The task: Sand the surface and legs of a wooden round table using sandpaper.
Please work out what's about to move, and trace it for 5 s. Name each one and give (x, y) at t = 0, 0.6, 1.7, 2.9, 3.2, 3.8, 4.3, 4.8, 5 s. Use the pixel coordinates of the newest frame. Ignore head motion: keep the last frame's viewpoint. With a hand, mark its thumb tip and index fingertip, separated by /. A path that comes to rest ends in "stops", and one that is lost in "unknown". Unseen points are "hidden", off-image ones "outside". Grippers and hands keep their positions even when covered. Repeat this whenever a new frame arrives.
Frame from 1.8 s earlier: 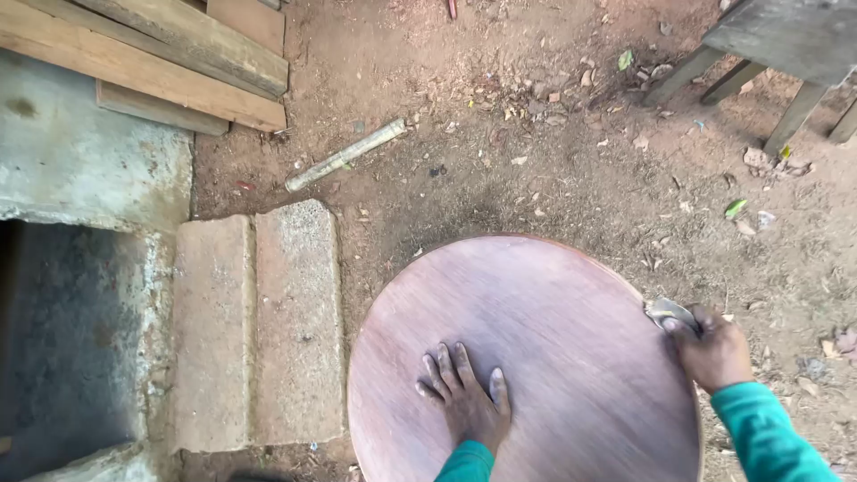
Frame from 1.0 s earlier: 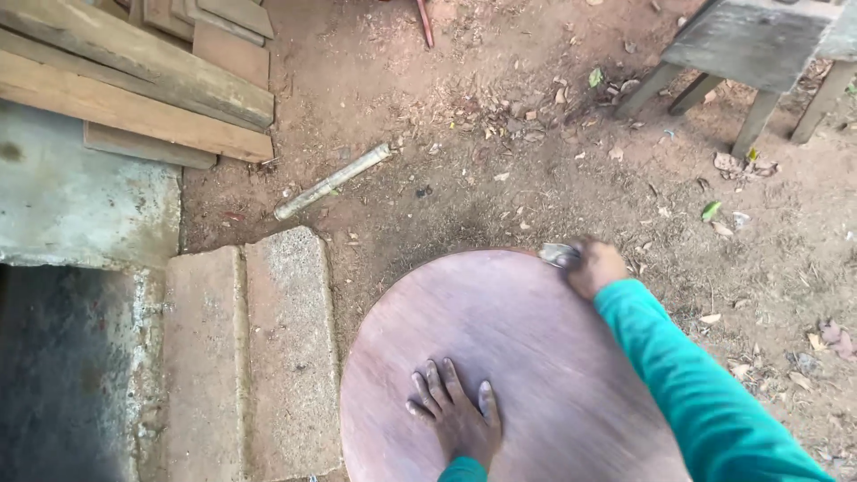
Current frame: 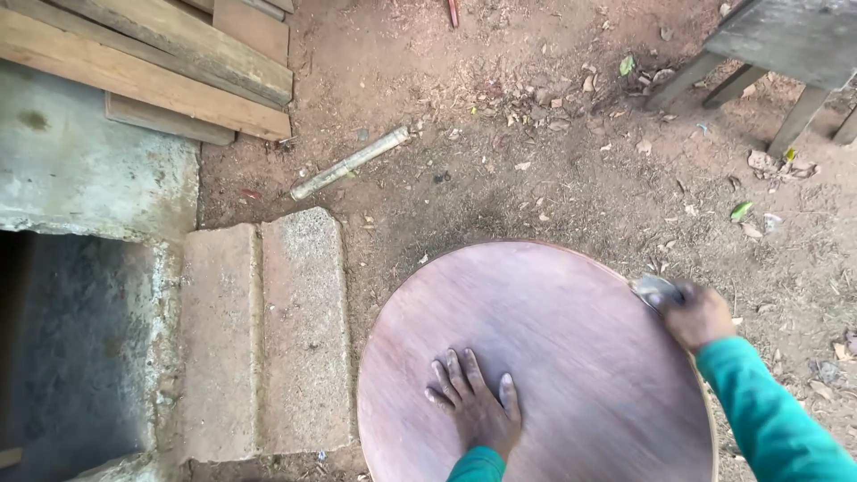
folded grey sandpaper: (655, 289) (644, 274) (573, 244) outside outside outside outside (385, 379) (398, 430)
left hand: (509, 381)/(466, 353) (511, 378)/(467, 350) (506, 383)/(463, 354) (504, 366)/(468, 342) outside outside outside (388, 383)/(384, 377) (402, 439)/(398, 427)
right hand: (664, 299)/(663, 297) (654, 282)/(658, 284) (587, 251)/(584, 237) outside outside outside outside/(510, 433) (464, 400)/(508, 361) (458, 408)/(499, 368)

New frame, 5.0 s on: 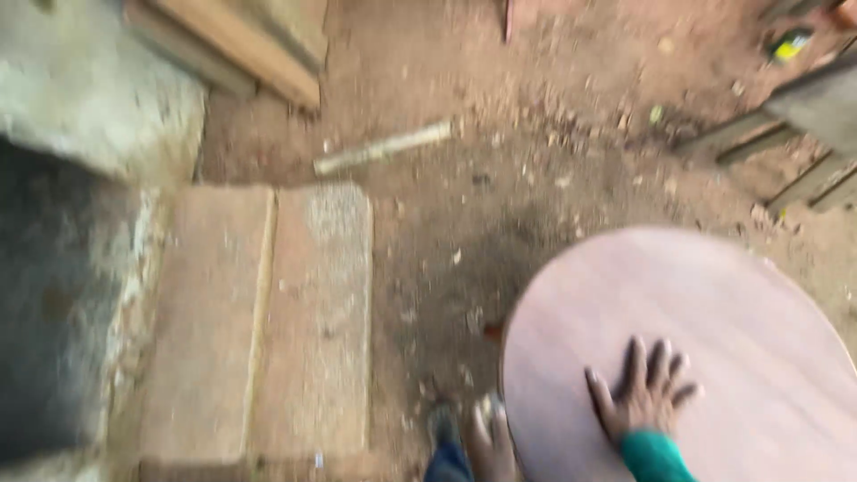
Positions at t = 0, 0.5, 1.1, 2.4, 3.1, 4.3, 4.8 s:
folded grey sandpaper: (490, 407) (484, 383) (479, 357) (492, 329) (531, 263) (495, 311) (487, 337)
left hand: (499, 415)/(485, 404) (494, 389)/(484, 384) (483, 360)/(483, 362) (496, 333)/(494, 336) (530, 264)/(531, 264) (497, 313)/(491, 319) (494, 341)/(492, 343)
right hand: (594, 379)/(641, 342) (590, 373)/(639, 337) (587, 370)/(634, 335) (605, 335)/(669, 335) (603, 333)/(665, 334) (604, 327)/(666, 329) (608, 327)/(668, 326)

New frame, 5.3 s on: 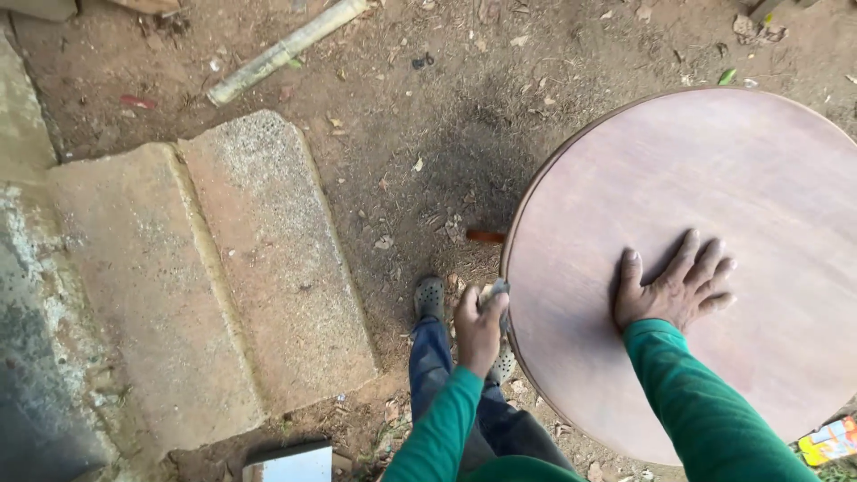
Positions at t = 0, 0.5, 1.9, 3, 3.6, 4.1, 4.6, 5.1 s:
folded grey sandpaper: (495, 296) (498, 239) (501, 307) (488, 278) (502, 314) (508, 324) (506, 307) (507, 306)
left hand: (502, 296)/(497, 299) (513, 241)/(502, 242) (510, 308)/(501, 302) (498, 281)/(493, 278) (508, 315)/(512, 299) (509, 323)/(511, 322) (508, 305)/(512, 313) (512, 308)/(508, 312)

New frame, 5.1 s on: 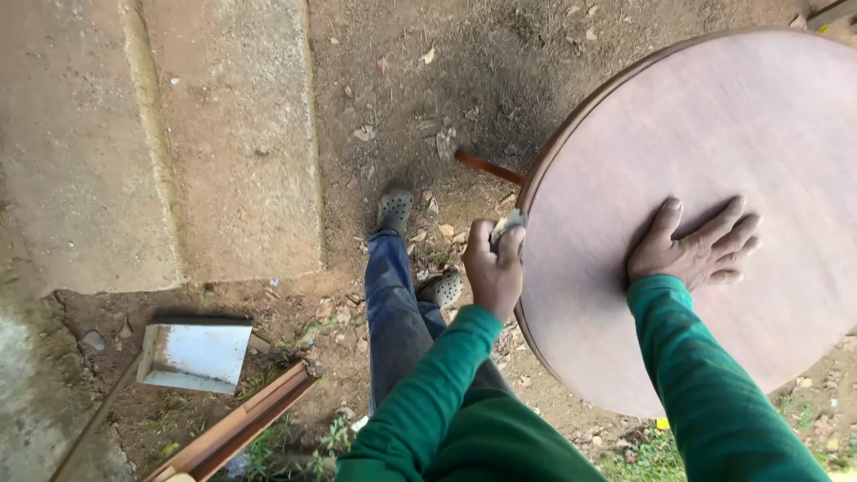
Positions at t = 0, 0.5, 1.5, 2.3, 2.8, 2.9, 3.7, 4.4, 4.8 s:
folded grey sandpaper: (509, 228) (508, 258) (504, 212) (569, 104) (593, 83) (609, 70) (547, 107) (601, 52) (660, 34)
left hand: (514, 231)/(508, 234) (511, 255)/(506, 260) (510, 217)/(511, 215) (587, 96)/(563, 100) (602, 93)/(592, 94) (617, 79)/(610, 78) (560, 114)/(540, 108) (602, 65)/(597, 40) (645, 43)/(647, 40)
right hand: (672, 203)/(747, 203) (673, 203)/(748, 201) (668, 204)/(744, 202) (665, 216)/(743, 208) (670, 194)/(741, 194) (669, 195)/(738, 195) (669, 195)/(738, 195) (651, 201)/(712, 200) (674, 152)/(742, 162)

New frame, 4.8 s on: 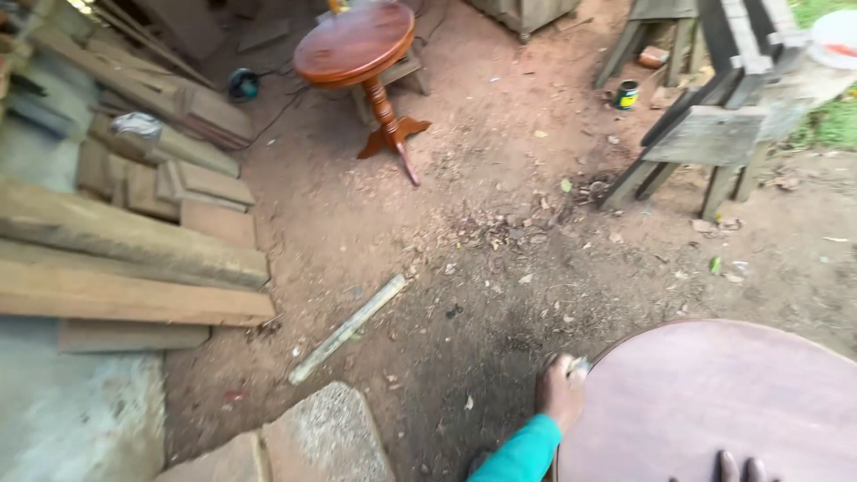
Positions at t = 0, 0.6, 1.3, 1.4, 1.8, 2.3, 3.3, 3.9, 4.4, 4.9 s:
folded grey sandpaper: (577, 367) (563, 410) (616, 345) (596, 363) (604, 341) (621, 337) (580, 376) (560, 434) (554, 419) (557, 395)
left hand: (573, 376)/(573, 373) (564, 417)/(563, 416) (616, 353)/(616, 347) (593, 371)/(596, 364) (606, 347)/(608, 349) (627, 340)/(624, 344) (590, 369)/(588, 381) (563, 441)/(566, 443) (556, 418)/(560, 418) (558, 400)/(564, 400)
right hand: (655, 437)/(714, 413) (659, 436)/(728, 430) (662, 434)/(737, 431) (661, 433)/(733, 426) (655, 441)/(726, 428) (662, 435)/(732, 427) (666, 436)/(729, 420) stops

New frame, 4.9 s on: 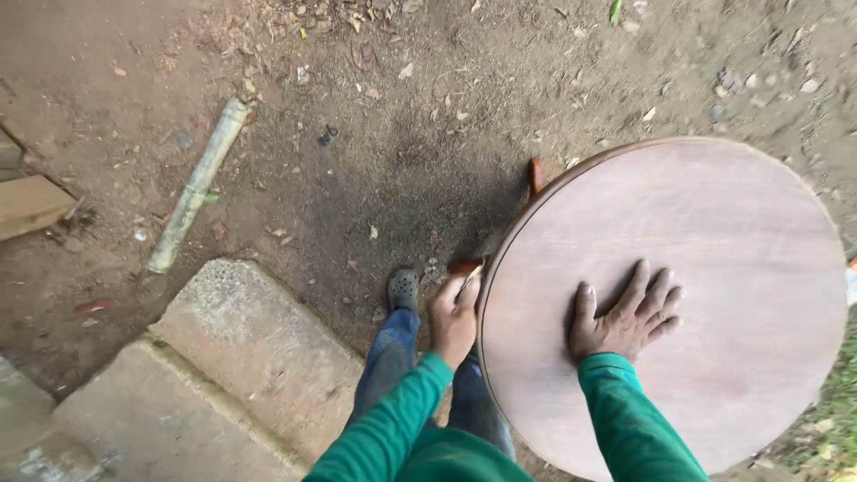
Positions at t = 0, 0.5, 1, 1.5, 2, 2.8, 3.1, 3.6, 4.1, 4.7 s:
folded grey sandpaper: (473, 274) (464, 256) (471, 248) (473, 243) (480, 241) (522, 214) (584, 161) (583, 157) (514, 216) (534, 200)
left hand: (475, 282)/(480, 276) (462, 263)/(458, 239) (465, 260)/(475, 253) (477, 259)/(464, 226) (469, 242)/(476, 238) (507, 227)/(522, 201) (572, 178)/(586, 152) (573, 176)/(587, 155) (503, 235)/(513, 206) (502, 228)/(532, 191)
right hand: (579, 290)/(641, 263) (581, 285)/(645, 263) (580, 285)/(642, 263) (580, 283)/(641, 263) (580, 284)/(641, 263) (578, 285)/(639, 264) (573, 284)/(635, 261) (576, 285)/(636, 260) (576, 289)/(633, 261) (597, 253)/(660, 259)

